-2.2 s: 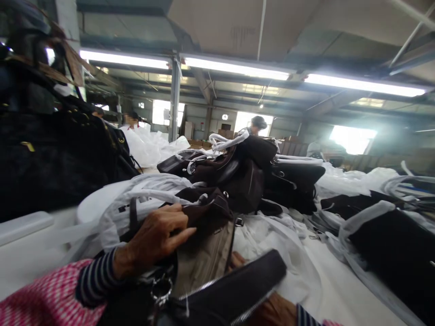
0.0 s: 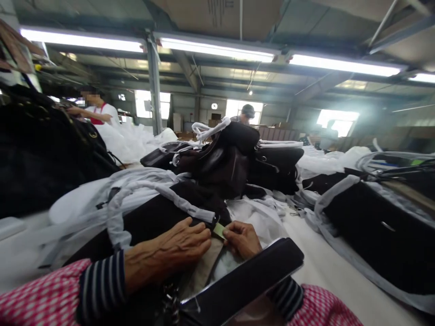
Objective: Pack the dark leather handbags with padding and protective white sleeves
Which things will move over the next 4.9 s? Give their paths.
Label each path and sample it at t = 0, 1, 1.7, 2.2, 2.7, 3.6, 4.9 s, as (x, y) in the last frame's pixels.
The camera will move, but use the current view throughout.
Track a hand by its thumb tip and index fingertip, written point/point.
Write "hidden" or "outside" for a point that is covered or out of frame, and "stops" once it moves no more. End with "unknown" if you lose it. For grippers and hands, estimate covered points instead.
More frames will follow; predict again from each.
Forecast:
dark handbag with tan lining and white-wrapped handles: (160, 249) (155, 249) (158, 244) (159, 239) (158, 235) (170, 233) (170, 235)
dark leather zip pouch: (245, 281) (242, 277) (244, 282) (253, 294) (239, 280) (255, 267) (222, 288)
small green tag: (220, 230) (212, 240) (209, 236) hidden hidden hidden hidden
left hand: (192, 253)/(207, 252) (189, 244)/(192, 255) (192, 244)/(192, 254) (192, 242)/(195, 251) (194, 239)/(197, 249) (213, 219)/(214, 223) (214, 220)/(213, 225)
right hand: (222, 231)/(224, 236) (216, 239)/(216, 233) (214, 233)/(213, 230) (217, 247)/(206, 238) (213, 246)/(204, 237) (249, 210)/(247, 210) (248, 216)/(249, 218)

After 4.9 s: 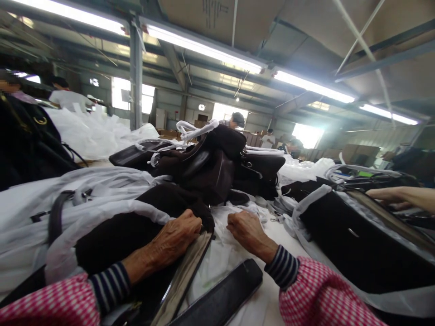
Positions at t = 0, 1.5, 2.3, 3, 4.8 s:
dark handbag with tan lining and white-wrapped handles: (139, 254) (133, 262) (135, 258) (134, 259) (171, 214)
left hand: (195, 232)/(194, 237) (195, 230)/(193, 233) (194, 229)/(193, 233) (195, 230)/(193, 234) (207, 239)/(209, 239)
right hand: (231, 225)/(232, 228) (212, 256)/(216, 266) (211, 256)/(214, 266) (209, 255)/(214, 264) (212, 249)/(212, 253)

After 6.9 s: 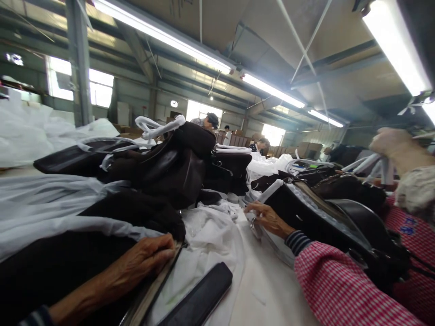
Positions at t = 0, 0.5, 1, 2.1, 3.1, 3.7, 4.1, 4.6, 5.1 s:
dark handbag with tan lining and white-wrapped handles: (95, 263) (69, 281) (67, 288) (65, 293) (81, 286) (79, 282) (78, 285) (74, 289) (74, 290)
coiled white-wrapped strap with metal clasps: (265, 235) (212, 273) (209, 283) (205, 289) (200, 284) (191, 284) (190, 284) (193, 284) (195, 291)
left hand: (177, 253)/(164, 264) (176, 244)/(167, 255) (176, 243)/(169, 254) (176, 246)/(168, 257) (172, 286)/(179, 279) (174, 257)/(170, 259) (174, 259)/(168, 262) (173, 265)/(172, 268) (164, 276)/(166, 277)
right hand: (255, 218)/(246, 215) (200, 253)/(200, 254) (198, 256)/(189, 256) (178, 264)/(177, 267) (163, 320)/outside (167, 268)/(172, 272) (182, 270)/(177, 266) (184, 267)/(180, 257) (181, 268)/(179, 263)

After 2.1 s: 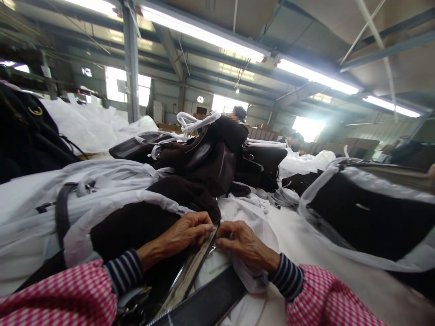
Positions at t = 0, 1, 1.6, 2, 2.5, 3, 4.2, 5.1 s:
coiled white-wrapped strap with metal clasps: (248, 267) (248, 260) (237, 259) (235, 259) (237, 260) (241, 266) (238, 269) (238, 269)
left hand: (217, 227)/(209, 235) (212, 260)/(217, 256) (214, 236)/(209, 237) (215, 238)/(209, 239) (215, 242)/(212, 245) (207, 249)/(209, 251) (207, 250)/(206, 251) (209, 247)/(209, 249)
right hand: (217, 242)/(216, 246) (210, 283)/(212, 291) (210, 243)/(213, 248) (221, 248)/(217, 244) (222, 247)/(219, 237) (220, 246)/(218, 242) (214, 245)/(219, 242) (222, 253)/(215, 241)

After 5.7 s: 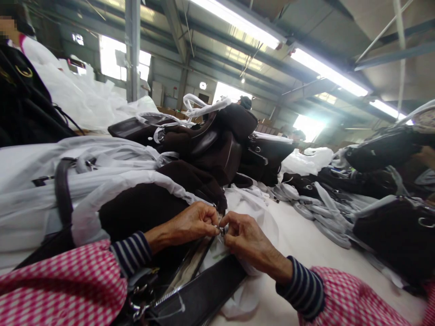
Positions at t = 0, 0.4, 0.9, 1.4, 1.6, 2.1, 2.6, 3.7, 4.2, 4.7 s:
dark handbag with tan lining and white-wrapped handles: (153, 226) (154, 227) (158, 231) (162, 231) (162, 231) (160, 222) (152, 222) stops
coiled white-wrapped strap with metal clasps: (248, 255) (248, 255) (246, 254) (243, 254) (243, 253) (247, 255) (244, 254) (238, 248) (239, 247) (241, 251)
left hand: (217, 235)/(216, 233) (224, 236)/(215, 233) (225, 228)/(225, 233) (217, 235)/(221, 236) (217, 234)/(221, 232) (221, 230)/(217, 235) (217, 230)/(213, 231) (219, 192)/(213, 206) (216, 195)/(213, 194) (215, 215)/(214, 218)
right hand: (231, 242)/(220, 232) (227, 239)/(222, 238) (227, 234)/(228, 237) (224, 237)/(226, 238) (223, 237)/(226, 239) (226, 237)/(226, 233) (231, 239)/(224, 238) (213, 215)/(210, 219) (212, 213)/(212, 218) (219, 211)/(217, 215)

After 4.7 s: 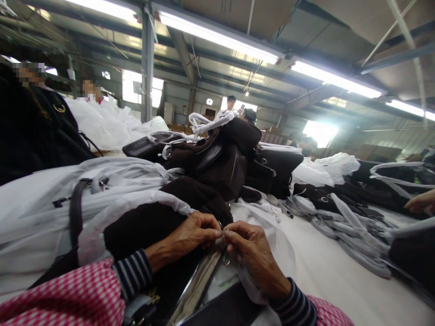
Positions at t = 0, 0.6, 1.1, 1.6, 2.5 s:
dark handbag with tan lining and white-wrapped handles: (156, 243) (158, 243) (168, 230) (180, 220) (158, 240)

